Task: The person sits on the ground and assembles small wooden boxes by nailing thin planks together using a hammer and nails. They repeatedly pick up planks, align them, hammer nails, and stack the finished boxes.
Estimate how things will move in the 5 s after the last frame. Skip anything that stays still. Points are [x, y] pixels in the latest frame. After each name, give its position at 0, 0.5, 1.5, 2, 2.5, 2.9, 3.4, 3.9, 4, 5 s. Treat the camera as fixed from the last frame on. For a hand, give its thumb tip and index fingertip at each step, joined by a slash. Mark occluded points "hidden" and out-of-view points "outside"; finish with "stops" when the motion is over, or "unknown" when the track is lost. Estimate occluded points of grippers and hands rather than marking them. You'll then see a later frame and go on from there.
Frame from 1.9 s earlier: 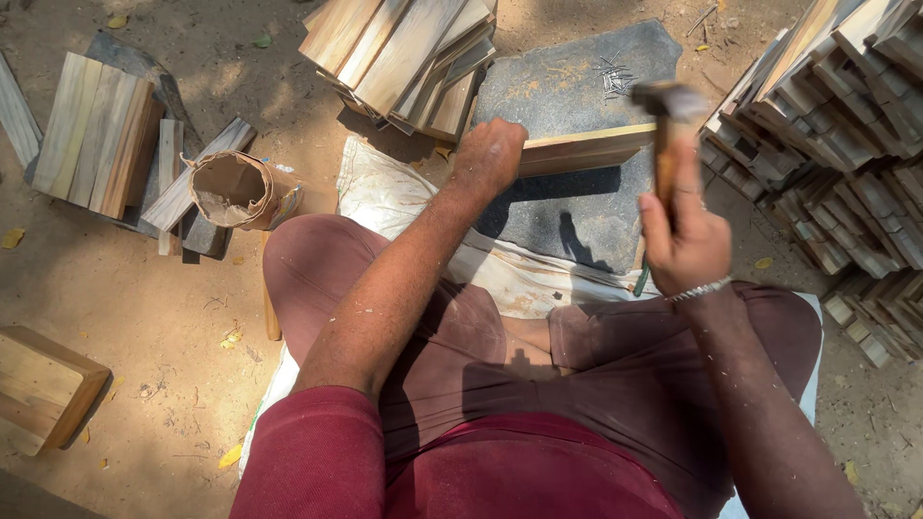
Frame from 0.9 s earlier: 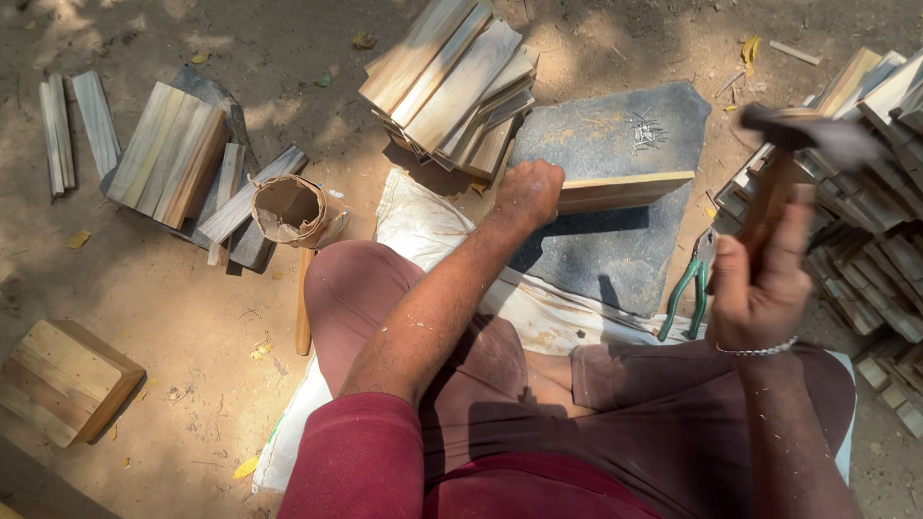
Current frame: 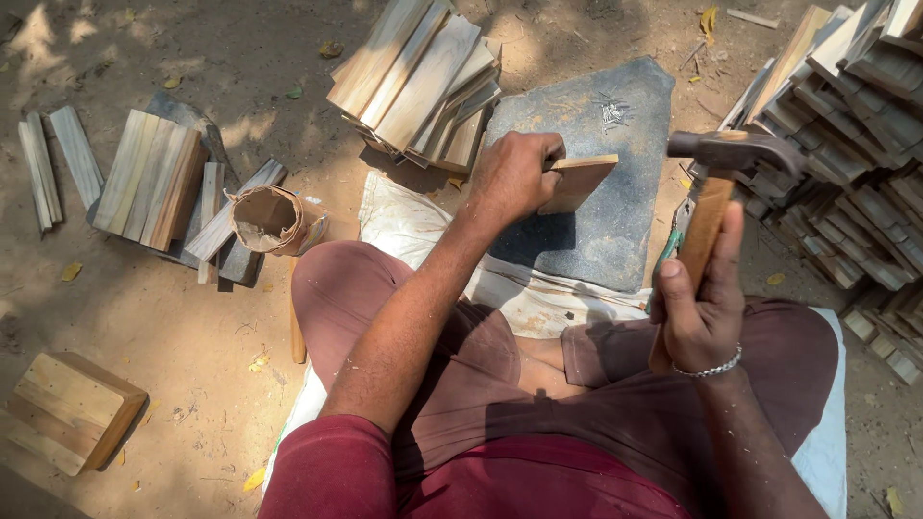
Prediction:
claw hammer with wooden handle: [707, 223] [636, 210] [743, 262] [600, 300] [588, 328] stops
joined wooden panel: [574, 183] [565, 187] [565, 228] [543, 219] [654, 374] [837, 359] outside outside hidden hidden
wide pale wooden plank: [428, 82] [428, 82] [428, 82] [428, 82] [428, 82] [428, 82] [428, 82] [428, 82] [428, 82] [416, 107]
left hand: [560, 178]/[557, 160] [556, 183]/[550, 165] [496, 240]/[502, 231] [497, 241]/[490, 228] [588, 339]/[602, 322] [578, 288]/[582, 273] [528, 278]/[527, 260] [461, 171]/[436, 148] [410, 134]/[347, 105] [414, 143]/[341, 115]
right hand: [672, 267]/[737, 206] [621, 255]/[664, 194] [700, 296]/[760, 247] [590, 317]/[609, 282] [738, 378]/[728, 359] unknown

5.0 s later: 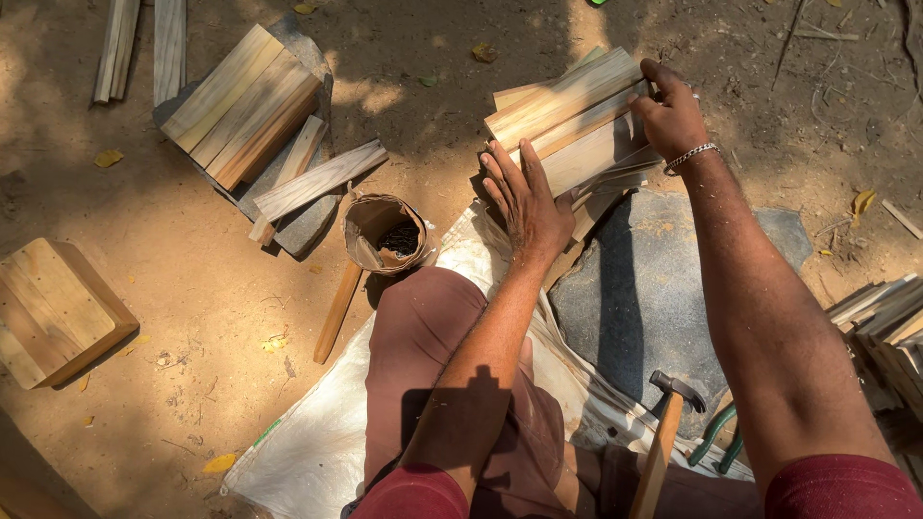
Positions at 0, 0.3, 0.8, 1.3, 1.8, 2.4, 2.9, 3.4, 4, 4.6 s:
claw hammer with wooden handle: [660, 450] [660, 450] [660, 450] [660, 450] [660, 450] [660, 450] [660, 450] [640, 433] [703, 405] [698, 398]
wide pale wooden plank: [584, 156] [659, 229] [651, 315] [663, 312] [664, 318] [674, 322] [676, 321] [694, 331] [673, 324] [670, 322]
narrow orange-edged wooden strip: [580, 124] [658, 196] [647, 285] stops
wide tan wooden plank: [564, 97] [656, 161] [665, 263] stops
left hand: [571, 195]/[520, 140] [617, 255]/[594, 187] [612, 323]/[617, 255] [610, 301]/[604, 280] [622, 313]/[633, 293] [625, 312]/[628, 297] [737, 257]/[731, 251] [741, 255]/[748, 244] [680, 319]/[681, 316] [677, 318]/[678, 319]
right hand: [631, 101]/[643, 62] [722, 212]/[743, 172] [682, 337]/[733, 311] [701, 342]/[736, 325] [690, 330]/[708, 323] [790, 342]/[827, 342] [736, 340]/[758, 330] [651, 432]/[709, 395] [693, 427]/[742, 400] [697, 417]/[726, 393]

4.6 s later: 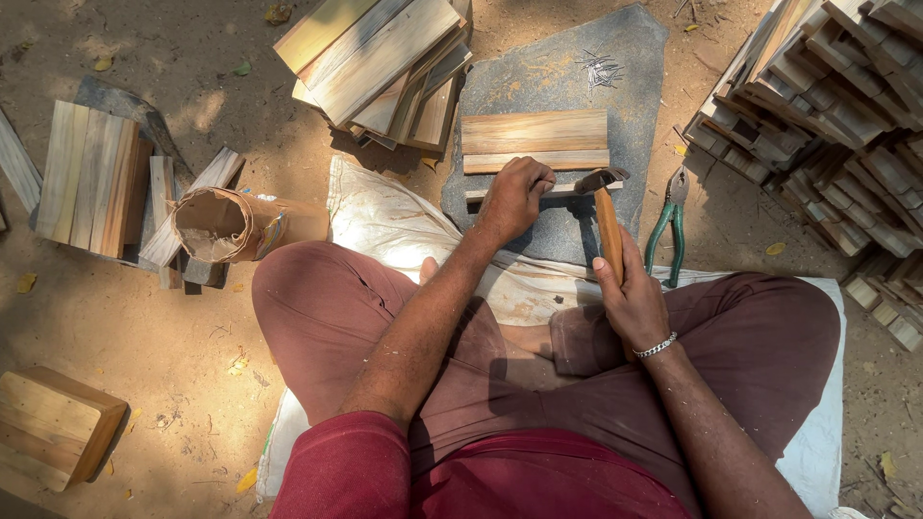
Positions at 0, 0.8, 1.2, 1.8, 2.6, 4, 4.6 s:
claw hammer with wooden handle: [610, 245] [605, 227] [635, 228] [595, 227] [632, 224] [606, 185] [607, 197]
wide pale wooden plank: [545, 190] [545, 192] [544, 193] [539, 198] [534, 211] [542, 217] [543, 228]
narrow orange-edged wooden strip: [539, 160] [539, 160] [539, 160] [539, 160] [539, 160] [543, 185] [540, 194]
left hand: [546, 183]/[548, 184] [548, 187]/[548, 185] [547, 193]/[548, 179] [542, 197]/[540, 175] [535, 219]/[539, 196] [499, 204]/[481, 181] [501, 215]/[478, 182]
right hand: [597, 261]/[620, 227] [602, 259]/[618, 256] [622, 256]/[633, 257] [595, 253]/[610, 259] [611, 238]/[621, 249] [588, 218]/[614, 204] [590, 225]/[616, 209]

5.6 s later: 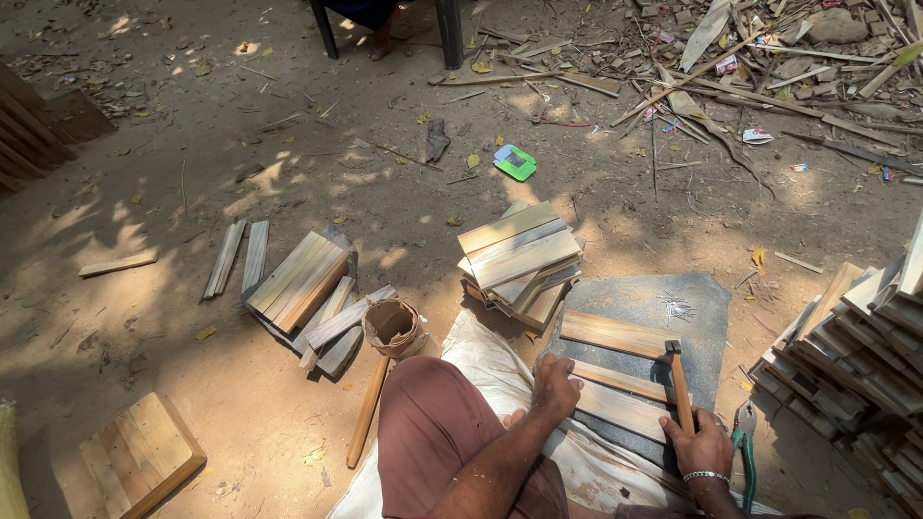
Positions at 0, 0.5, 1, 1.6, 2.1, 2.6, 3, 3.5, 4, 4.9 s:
claw hammer with wooden handle: [681, 392] [699, 404] [745, 340] [745, 417] [739, 412] [679, 405] [686, 397] [713, 437] [685, 429] [760, 436]
wide pale wooden plank: [620, 411] [627, 423] [614, 402] [633, 436] [653, 381] [648, 378] [645, 373] [633, 385] [623, 377] [659, 384]
narrow orange-edged wooden strip: [620, 382] [629, 390] [620, 371] [632, 407] [654, 371] [649, 369] [646, 365] [631, 407] [623, 399] [645, 364]
left hand: [580, 384]/[572, 369] [594, 398]/[589, 369] [604, 417]/[612, 381] [602, 456]/[627, 406] [597, 371]/[606, 365] [592, 374]/[602, 364] [590, 372]/[600, 361] [588, 385]/[600, 357] [586, 386]/[592, 357] [635, 370]/[637, 359]
right hand: [660, 420]/[692, 414] [675, 426]/[707, 419] [716, 361]/[727, 354] [725, 442]/[731, 434] [714, 448]/[753, 407] [691, 457]/[709, 409] [682, 447]/[705, 401] [696, 454]/[732, 416] [672, 454]/[699, 412] [727, 479]/[779, 438]

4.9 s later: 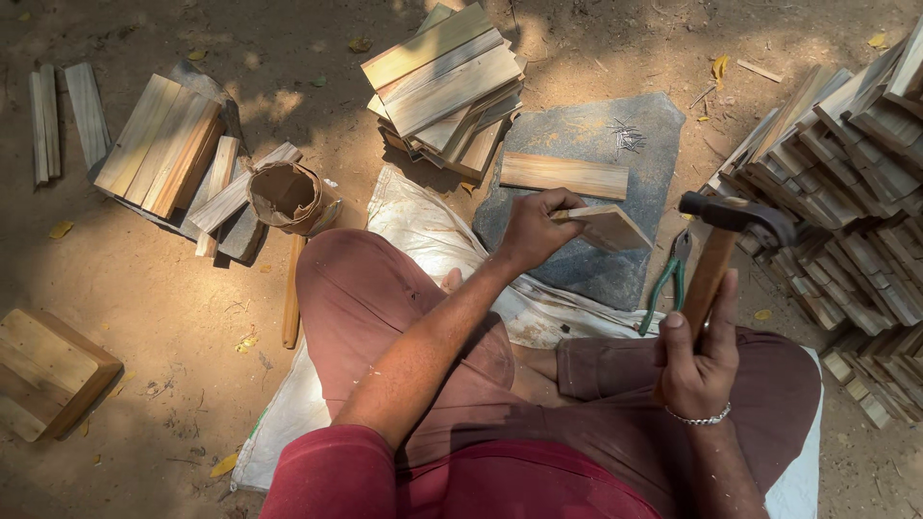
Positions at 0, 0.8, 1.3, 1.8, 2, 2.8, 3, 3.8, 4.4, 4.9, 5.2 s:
claw hammer with wooden handle: [710, 274] [781, 282] [674, 272] [672, 263] [653, 261] [661, 258] [666, 258] [656, 270] [654, 265] [663, 258] [657, 255]
wide pale wooden plank: [609, 234] [596, 233] [583, 231] [601, 225] [602, 224] [615, 211] [615, 211] [599, 225] stops
narrow orange-edged wooden strip: [594, 215] [596, 225] [582, 207] [601, 218] [602, 217] [616, 207] [616, 207] [600, 220] [593, 219] stops
left hand: [583, 223]/[585, 210] [539, 228]/[546, 216] [531, 254]/[545, 209] [544, 224]/[546, 215] [549, 224]/[547, 215] [634, 131]/[628, 121] [630, 123]/[626, 117] [601, 212]/[601, 211] stops
right hand: [673, 320]/[727, 274] [723, 319]/[805, 283] [651, 297]/[695, 261] [649, 297]/[693, 258] [636, 293]/[673, 250] [646, 292]/[681, 250] [650, 292]/[687, 249] [636, 301]/[673, 260] [637, 299]/[674, 261] [650, 293]/[685, 246] [647, 295]/[680, 248]

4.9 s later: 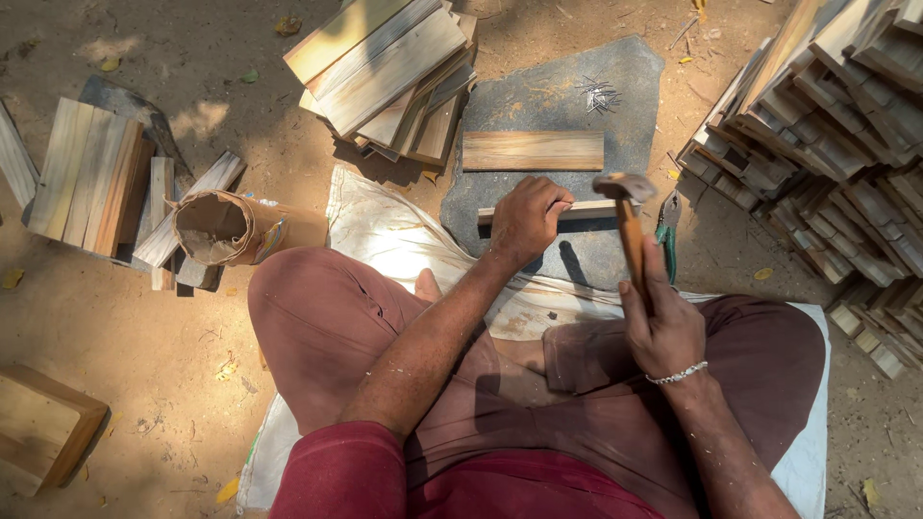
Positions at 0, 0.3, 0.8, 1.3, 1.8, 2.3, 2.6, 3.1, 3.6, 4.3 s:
claw hammer with wooden handle: [632, 245] [627, 241] [597, 243] [618, 234] [625, 231] [578, 215] [639, 196] [620, 196] [619, 193] [619, 186]
wide pale wooden plank: [560, 215] [557, 211] [554, 211] [556, 210] [551, 231] [548, 226] [550, 217] [549, 240] stops
narrow orange-edged wooden strip: [560, 208] [557, 205] [554, 205] [556, 202] [550, 205] [547, 200] [553, 190] [551, 212] stops
wide tan wooden plank: [534, 150] [534, 150] [534, 150] [534, 150] [534, 150] [534, 150] [535, 129] [548, 176] stops
left hand: [569, 201]/[566, 199] [566, 200]/[563, 200] [562, 205]/[559, 204] [557, 209]/[558, 177] [545, 222]/[547, 188] [545, 222]/[541, 205] [539, 170]/[542, 130] [503, 206]/[490, 185] stops
right hand: [623, 283]/[654, 231] [621, 284]/[649, 232] [613, 292]/[629, 238] [619, 283]/[639, 235] [611, 265]/[643, 218] [582, 253]/[600, 210] [610, 223]/[623, 219] [598, 222]/[623, 201] [596, 217]/[621, 198] [594, 213]/[619, 194]

